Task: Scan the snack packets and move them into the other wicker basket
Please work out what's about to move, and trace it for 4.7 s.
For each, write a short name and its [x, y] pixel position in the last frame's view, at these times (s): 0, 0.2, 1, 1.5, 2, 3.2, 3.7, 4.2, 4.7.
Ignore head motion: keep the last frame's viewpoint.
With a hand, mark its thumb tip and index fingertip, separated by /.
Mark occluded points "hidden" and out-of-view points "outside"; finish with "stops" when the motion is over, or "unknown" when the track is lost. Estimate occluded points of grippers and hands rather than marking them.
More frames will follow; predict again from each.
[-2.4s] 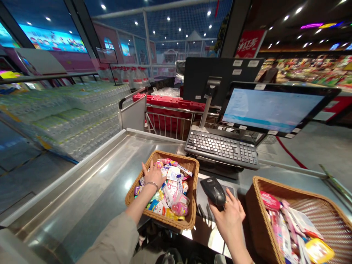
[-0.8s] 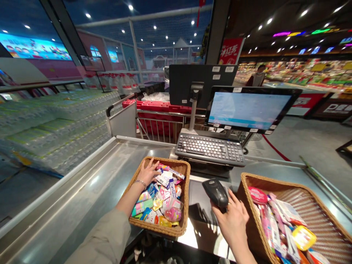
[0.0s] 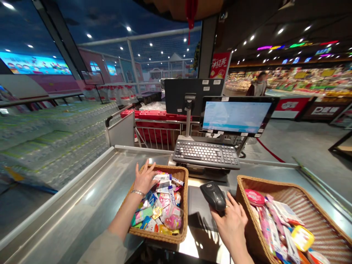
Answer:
black handheld barcode scanner: [213, 197] [211, 196] [208, 197] [211, 198] [226, 199] [322, 240] [329, 241] [258, 204] [220, 197]
white and blue candy stick pack: [162, 177] [167, 174] [187, 173] [190, 173] [200, 173] [248, 201] [279, 222] stops
left hand: [156, 179]/[159, 175] [162, 178]/[162, 174] [183, 176]/[183, 172] [186, 175]/[187, 171] [196, 174]/[196, 171] [247, 196]/[253, 194] [248, 190]/[256, 179] [210, 187]/[212, 175] [182, 191]/[182, 178]
right hand: [214, 208]/[215, 204] [213, 208]/[213, 202] [214, 212]/[209, 202] [217, 214]/[212, 203] [228, 211]/[227, 201] [316, 248]/[322, 246] [321, 247]/[325, 247] [256, 213]/[257, 210] [219, 207]/[220, 204]

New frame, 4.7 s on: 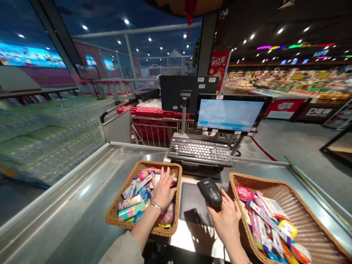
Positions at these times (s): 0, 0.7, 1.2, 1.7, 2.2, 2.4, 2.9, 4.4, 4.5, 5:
black handheld barcode scanner: [210, 192] [193, 192] [194, 192] [195, 193] [195, 194] [194, 195] [193, 195] [211, 194] [216, 195] [246, 204]
white and blue candy stick pack: [145, 182] [145, 182] [145, 182] [152, 177] [167, 174] [170, 174] [173, 175] [190, 174] [194, 173] [216, 183]
left hand: [174, 186]/[175, 175] [145, 185]/[144, 178] [145, 184]/[142, 181] [152, 179]/[151, 178] [164, 177]/[166, 171] [166, 177]/[169, 171] [168, 177]/[171, 172] [185, 176]/[187, 172] [189, 176]/[190, 172] [211, 182]/[213, 179]
right hand: [209, 202]/[210, 199] [193, 202]/[193, 200] [194, 203]/[194, 199] [195, 204]/[195, 199] [196, 206]/[195, 200] [196, 207]/[195, 202] [196, 208]/[194, 202] [212, 206]/[212, 200] [217, 206]/[217, 199] [241, 211]/[247, 206]

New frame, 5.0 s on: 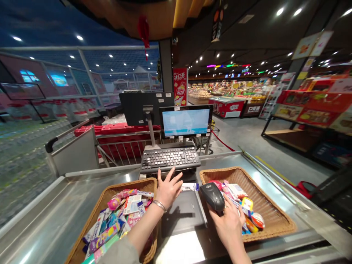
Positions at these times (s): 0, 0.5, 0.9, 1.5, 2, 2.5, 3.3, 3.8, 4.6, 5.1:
black handheld barcode scanner: [212, 197] [238, 202] [254, 207] [223, 194] [185, 198] [165, 208] [160, 210] [166, 206] [171, 206] [172, 206]
white and blue candy stick pack: [186, 187] [210, 196] [223, 216] stops
left hand: [182, 188]/[184, 184] [205, 190]/[206, 188] [212, 184]/[221, 177] [188, 190]/[191, 179] [162, 206]/[162, 190] [123, 228]/[123, 210] [104, 241]/[102, 239] [111, 225]/[113, 222] [117, 219]/[119, 210] [112, 224]/[125, 208]
right hand: [210, 205]/[214, 199] [233, 210]/[237, 206] [249, 212]/[254, 210] [220, 201]/[224, 198] [184, 207]/[186, 202] [165, 220]/[167, 214] [159, 222]/[162, 216] [166, 218]/[167, 213] [171, 218]/[173, 212] [171, 218]/[173, 213]

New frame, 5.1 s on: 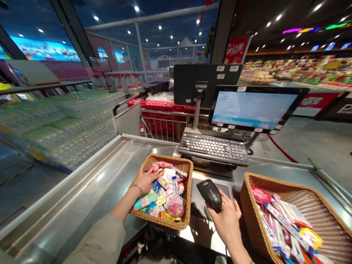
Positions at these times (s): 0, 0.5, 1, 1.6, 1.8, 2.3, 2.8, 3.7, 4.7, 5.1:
black handheld barcode scanner: [210, 194] [211, 193] [212, 193] [213, 193] [213, 193] [214, 192] [215, 192] [218, 195] [234, 198] [255, 207]
pale pink oblong candy case: [156, 179] [162, 178] [162, 174] [165, 171] [166, 172] [172, 171] [187, 169] [197, 171] [209, 171] [225, 175]
left hand: [153, 183]/[163, 175] [161, 183]/[163, 175] [160, 176]/[162, 175] [162, 173]/[164, 168] [163, 175]/[165, 170] [167, 173]/[171, 168] [181, 170]/[185, 166] [191, 169]/[196, 167] [201, 169]/[207, 165] [216, 171]/[223, 169]
right hand: [207, 204]/[209, 200] [210, 204]/[211, 199] [211, 203]/[212, 198] [212, 204]/[213, 198] [213, 205]/[214, 199] [214, 204]/[215, 198] [219, 205]/[216, 197] [226, 211]/[220, 200] [237, 211]/[235, 201] [255, 218]/[258, 208]

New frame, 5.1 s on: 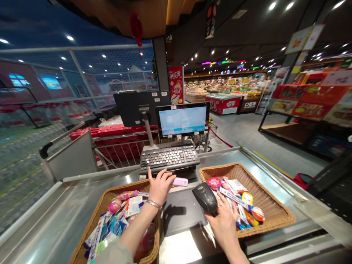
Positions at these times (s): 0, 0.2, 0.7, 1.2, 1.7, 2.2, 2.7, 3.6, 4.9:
black handheld barcode scanner: [205, 198] [213, 199] [239, 201] [250, 201] [218, 194] [189, 196] [174, 199] [168, 193] [171, 192]
pale pink oblong candy case: [179, 182] [186, 182] [205, 186] [236, 204] stops
bright pink candy tube: [128, 195] [128, 195] [128, 195] [128, 195] [128, 195] [128, 195] [128, 195] [128, 195] [130, 209]
left hand: [172, 181]/[177, 177] [180, 181]/[184, 177] [199, 183]/[205, 180] [216, 186]/[219, 174] [186, 189]/[189, 180] [158, 200]/[161, 189] [136, 212]/[136, 199] [125, 201]/[126, 193] [132, 209]/[130, 200]
right hand: [207, 208]/[207, 198] [214, 208]/[216, 199] [236, 209]/[240, 204] [246, 210]/[252, 206] [215, 203]/[219, 196] [189, 206]/[191, 199] [173, 209]/[176, 204] [167, 200]/[170, 196] [170, 201]/[173, 197]

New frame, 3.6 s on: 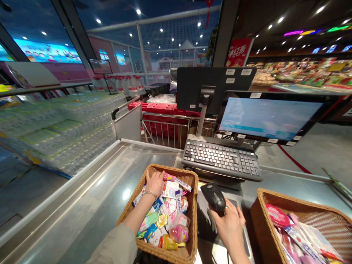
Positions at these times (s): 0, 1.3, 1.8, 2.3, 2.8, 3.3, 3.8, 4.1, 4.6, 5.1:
black handheld barcode scanner: [213, 198] [218, 200] [218, 203] [222, 206] [224, 209] [227, 209] [231, 213] [234, 218] [239, 225] [239, 226]
bright pink candy tube: [168, 177] [168, 190] [165, 197] [173, 201] [173, 208] [182, 194] [193, 189] [202, 189] [211, 190] [213, 190]
left hand: [165, 181]/[166, 172] [170, 191]/[169, 181] [163, 199]/[164, 192] [173, 206]/[172, 195] [169, 208]/[170, 200] [176, 197]/[179, 189] [188, 194]/[189, 185] [197, 195]/[197, 186] [206, 197]/[206, 188] [207, 196]/[208, 187]
right hand: [212, 207]/[214, 202] [217, 211]/[218, 206] [216, 214]/[218, 208] [221, 219]/[223, 212] [222, 221]/[224, 214] [226, 223]/[227, 216] [232, 230]/[231, 220] [236, 235]/[235, 224] [242, 244]/[239, 232] [245, 247]/[240, 233]

